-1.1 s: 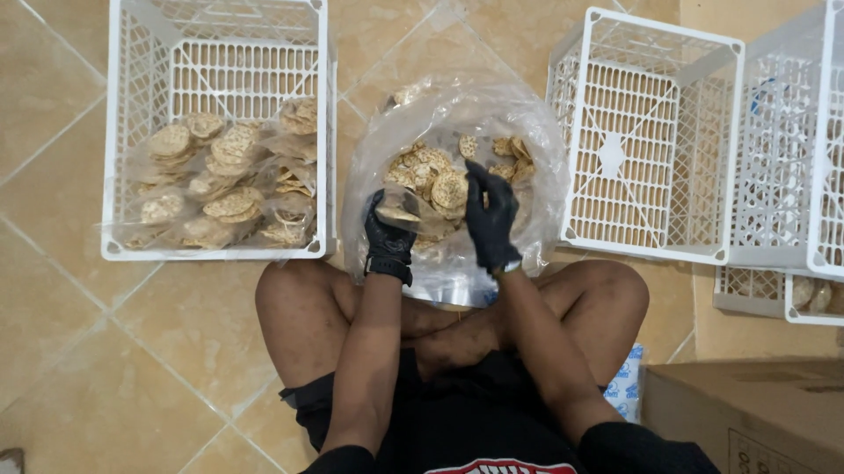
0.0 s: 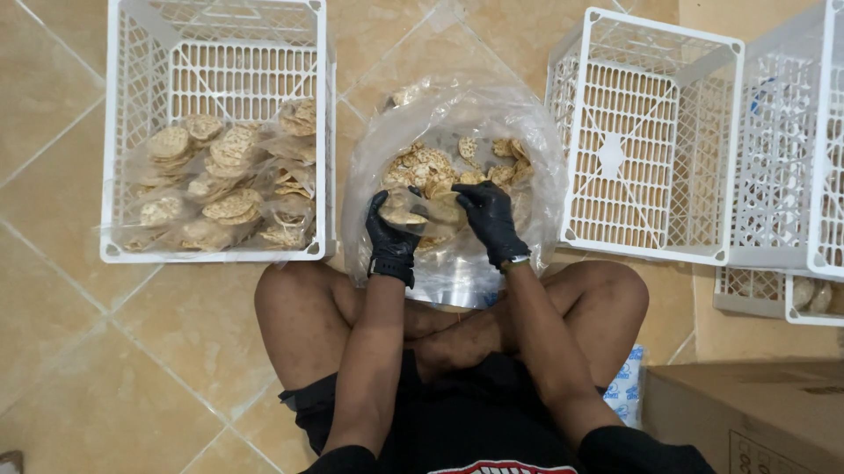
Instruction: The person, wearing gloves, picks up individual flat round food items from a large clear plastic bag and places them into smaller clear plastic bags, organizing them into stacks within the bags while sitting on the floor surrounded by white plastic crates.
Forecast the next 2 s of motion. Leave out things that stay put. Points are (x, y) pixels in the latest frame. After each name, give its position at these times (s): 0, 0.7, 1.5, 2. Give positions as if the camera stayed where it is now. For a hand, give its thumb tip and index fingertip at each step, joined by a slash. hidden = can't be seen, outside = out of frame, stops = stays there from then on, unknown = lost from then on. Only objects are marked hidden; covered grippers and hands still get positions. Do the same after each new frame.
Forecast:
flat round chip: (447, 204) (457, 200) (406, 213) (407, 212)
right hand: (451, 196)/(449, 186) (480, 195)/(488, 196) (445, 220)/(443, 183) (429, 237)/(438, 208)

